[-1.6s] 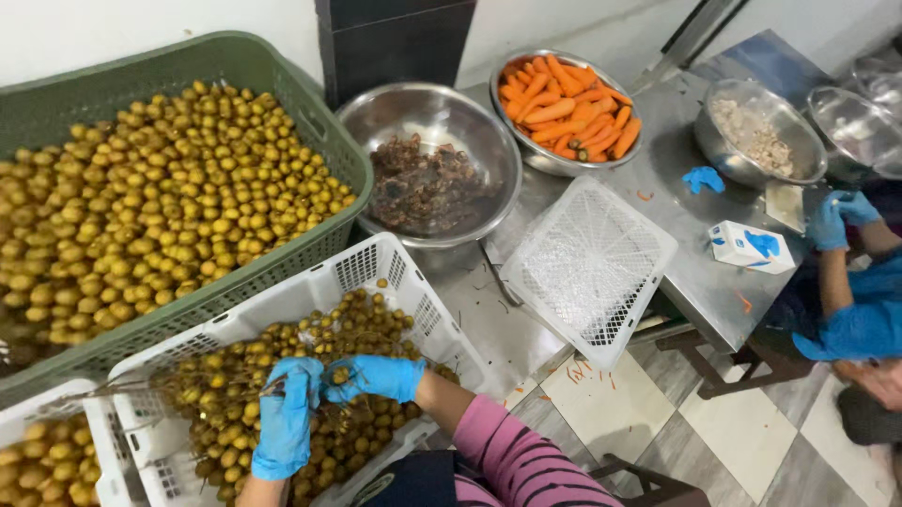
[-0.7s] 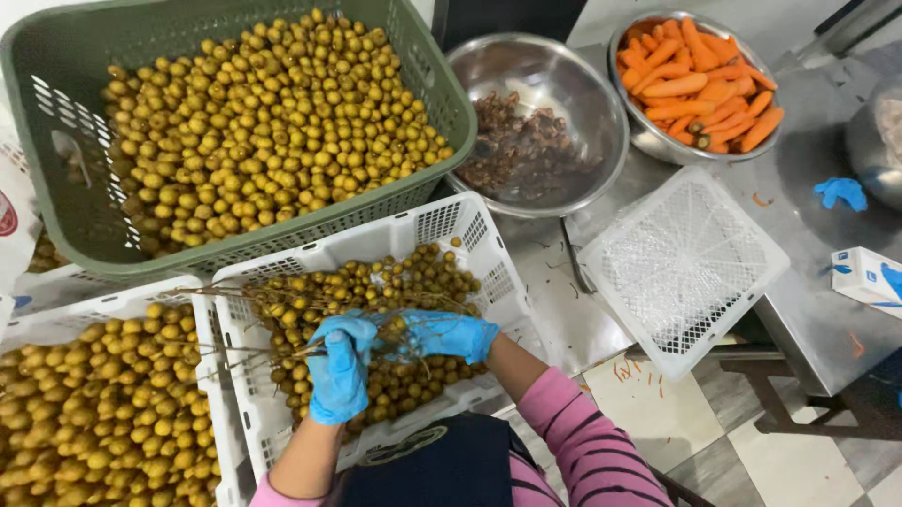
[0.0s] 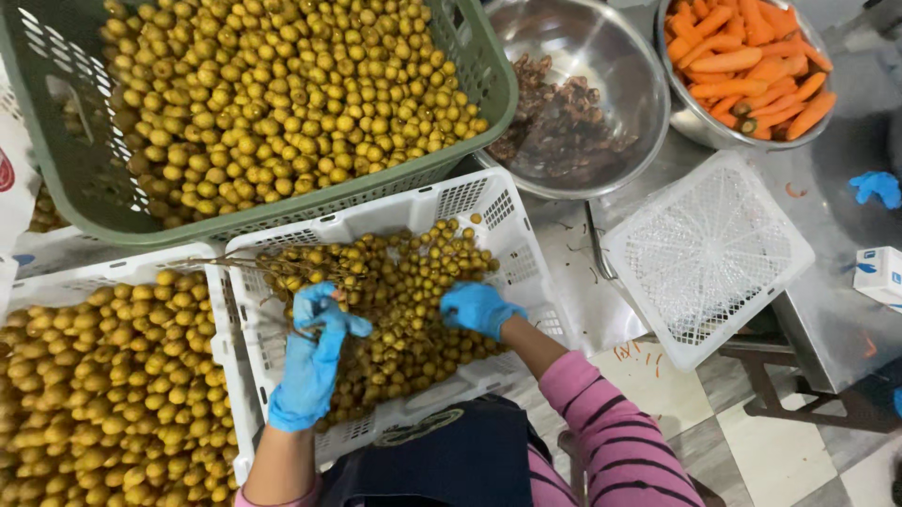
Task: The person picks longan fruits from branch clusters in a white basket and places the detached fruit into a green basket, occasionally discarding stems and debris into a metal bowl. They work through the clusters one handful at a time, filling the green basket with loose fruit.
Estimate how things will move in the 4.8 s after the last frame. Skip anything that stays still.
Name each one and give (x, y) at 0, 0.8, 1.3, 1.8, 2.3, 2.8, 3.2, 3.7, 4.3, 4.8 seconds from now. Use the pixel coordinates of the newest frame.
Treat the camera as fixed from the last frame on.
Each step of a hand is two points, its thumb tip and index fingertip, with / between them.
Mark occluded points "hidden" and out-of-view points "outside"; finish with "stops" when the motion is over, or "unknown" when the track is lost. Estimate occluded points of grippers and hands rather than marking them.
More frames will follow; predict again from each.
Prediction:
bundle of bare longan twigs: (321, 332) (383, 321) (388, 320) (359, 294) (360, 296) (376, 300) (363, 298) (365, 299) (381, 328) (384, 348)
left hand: (340, 319)/(350, 317) (414, 311)/(413, 313) (417, 313)/(417, 323) (380, 271)/(390, 271) (381, 270)/(386, 270) (397, 274)/(406, 276) (385, 269)/(393, 272) (381, 273)/(393, 274) (401, 305)/(408, 307) (409, 324)/(413, 334)
right hand: (443, 321)/(437, 306) (445, 351)/(442, 336) (419, 302)/(416, 287) (401, 248)/(418, 236) (410, 268)/(408, 263) (399, 281)/(395, 275) (391, 261)/(391, 256) (392, 268)/(393, 267) (411, 303)/(415, 297) (401, 350)/(415, 328)

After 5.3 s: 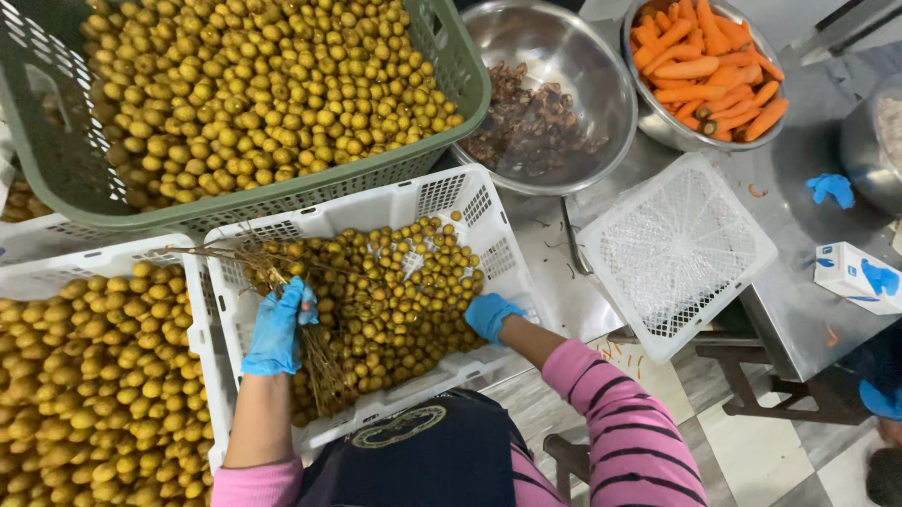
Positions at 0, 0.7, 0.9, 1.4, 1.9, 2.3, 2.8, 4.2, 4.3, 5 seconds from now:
bundle of bare longan twigs: (309, 327) (371, 305) (369, 306) (376, 303) (376, 303) (329, 307) (378, 310) (377, 292) (392, 288) (577, 285)
left hand: (299, 274)/(312, 290) (387, 288)/(387, 278) (383, 283)/(386, 289) (383, 293)/(389, 287) (382, 285)/(381, 291) (333, 266)/(337, 266) (388, 294)/(392, 294) (389, 274)/(396, 278) (417, 267)/(422, 273) (629, 205)/(610, 220)
right hand: (474, 327)/(475, 321) (396, 285)/(392, 279) (384, 290)/(388, 276) (399, 280)/(390, 255) (431, 286)/(423, 270) (465, 324)/(467, 318) (386, 289)/(381, 276) (397, 285)/(402, 278) (427, 282)/(434, 254) (591, 257)/(601, 222)

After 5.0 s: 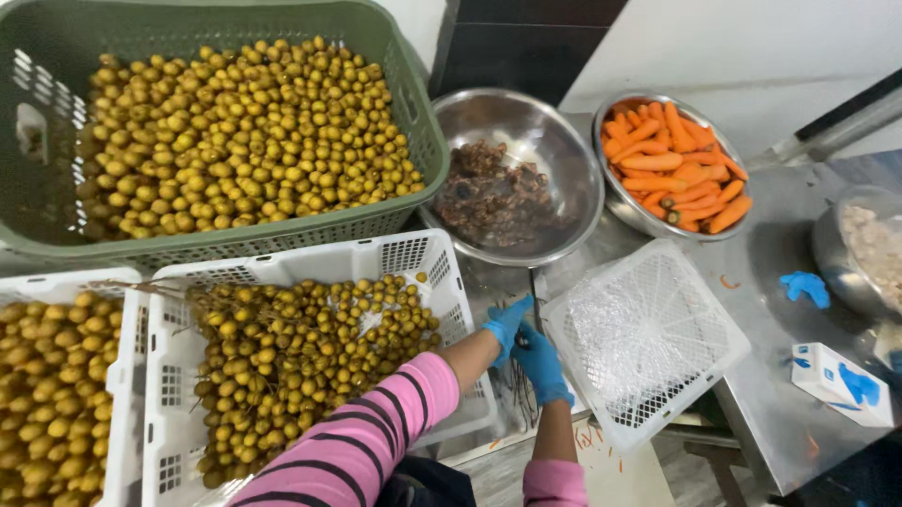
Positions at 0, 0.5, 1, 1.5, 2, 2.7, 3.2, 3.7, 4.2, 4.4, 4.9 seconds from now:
bundle of bare longan twigs: (519, 363) (500, 322) stops
handful of longans: hidden hidden hidden (328, 317) (332, 299) hidden hidden (321, 301) (281, 231) (199, 110) hidden
left hand: (540, 287)/(530, 300) (353, 344)/(361, 312) (256, 364)/(247, 348) (243, 373)/(239, 359) (245, 355)/(238, 342) (243, 350)/(236, 341) (240, 359)/(233, 350) stops
right hand: (503, 337)/(517, 301) (361, 297)/(369, 286) (314, 352)/(308, 325) (329, 288)/(305, 283) (335, 270)/(315, 276) (280, 351)/(287, 297) (269, 335)/(274, 342) (335, 270)/(312, 265) (301, 193)/(270, 209) (238, 169)/(236, 160) (297, 331)/(303, 318)

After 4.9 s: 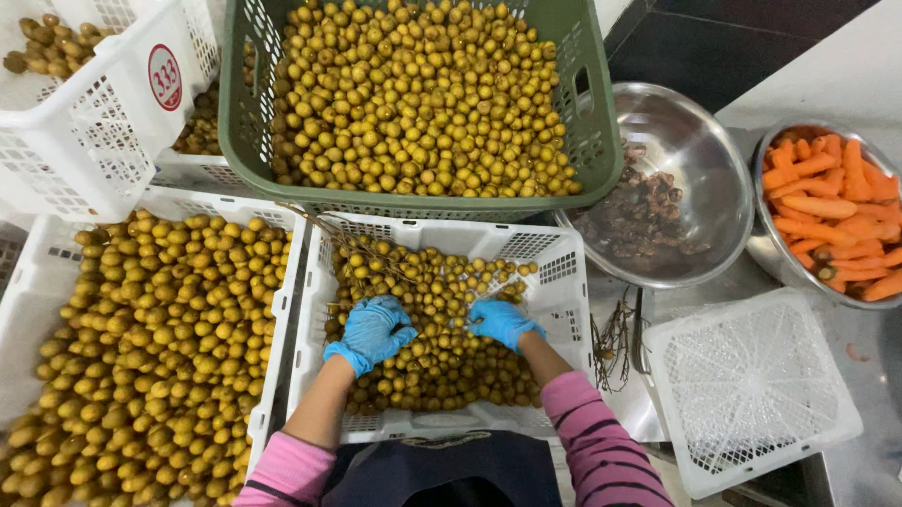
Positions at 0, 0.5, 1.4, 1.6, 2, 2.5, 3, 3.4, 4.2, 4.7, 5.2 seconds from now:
right hand: (460, 320)/(465, 308) (420, 305)/(423, 286) (499, 260)/(491, 256) (476, 257)/(479, 254) (467, 250)/(471, 238) (462, 243)/(461, 240) (456, 274)/(465, 268) (505, 256)/(480, 268) (461, 279)/(470, 280) (487, 269)/(482, 274) (475, 269)/(475, 255)

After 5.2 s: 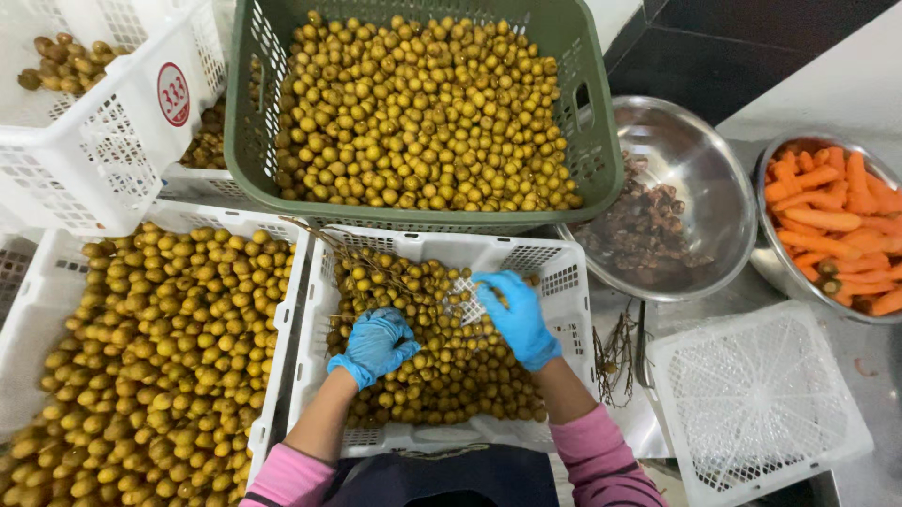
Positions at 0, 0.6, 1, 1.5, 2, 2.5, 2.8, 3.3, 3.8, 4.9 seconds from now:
handful of longans: hidden hidden hidden hidden hidden (440, 361) (455, 343) (467, 336) hidden (483, 332)
left hand: (416, 348)/(408, 340) (414, 350)/(405, 342) (410, 345)/(409, 322) (400, 361)/(393, 352) (401, 373)/(395, 362) (402, 369)/(396, 354) (403, 366)/(397, 359) stops
right hand: (478, 291)/(477, 276) (450, 312)/(431, 300) (351, 310)/(331, 305) (408, 307)/(408, 300) (415, 410)/(405, 370) (445, 336)/(423, 339) (480, 313)/(442, 316) (471, 305)/(459, 325) (434, 308)/(435, 300) (492, 301)/(472, 301)

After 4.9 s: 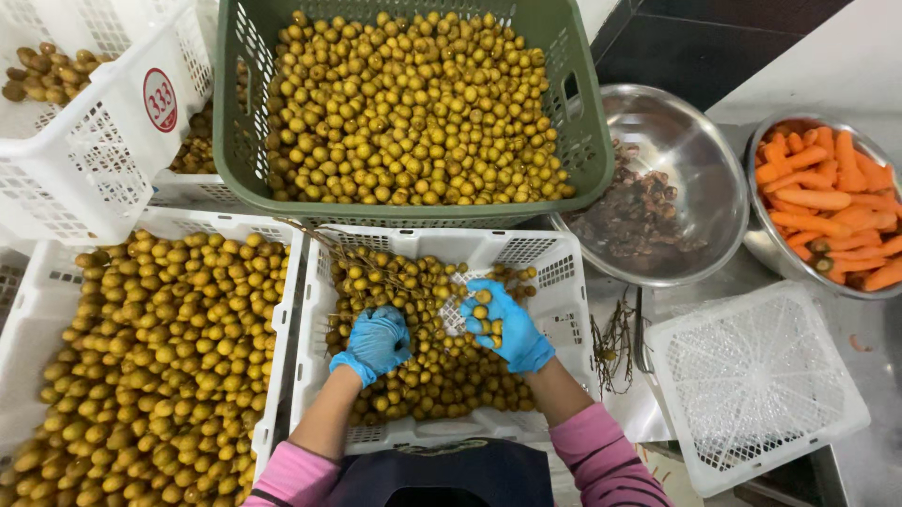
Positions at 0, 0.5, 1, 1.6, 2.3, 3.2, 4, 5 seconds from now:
handful of longans: (483, 317) (466, 82) hidden hidden hidden hidden hidden hidden
handful of longans: hidden hidden hidden (493, 316) (522, 275) hidden hidden hidden
right hand: (490, 286)/(471, 287) (488, 177)/(500, 145) (460, 329)/(462, 318) (510, 278)/(477, 289) (526, 251)/(504, 255) (483, 254)/(499, 244) (528, 259)/(501, 259) (474, 304)/(484, 284)

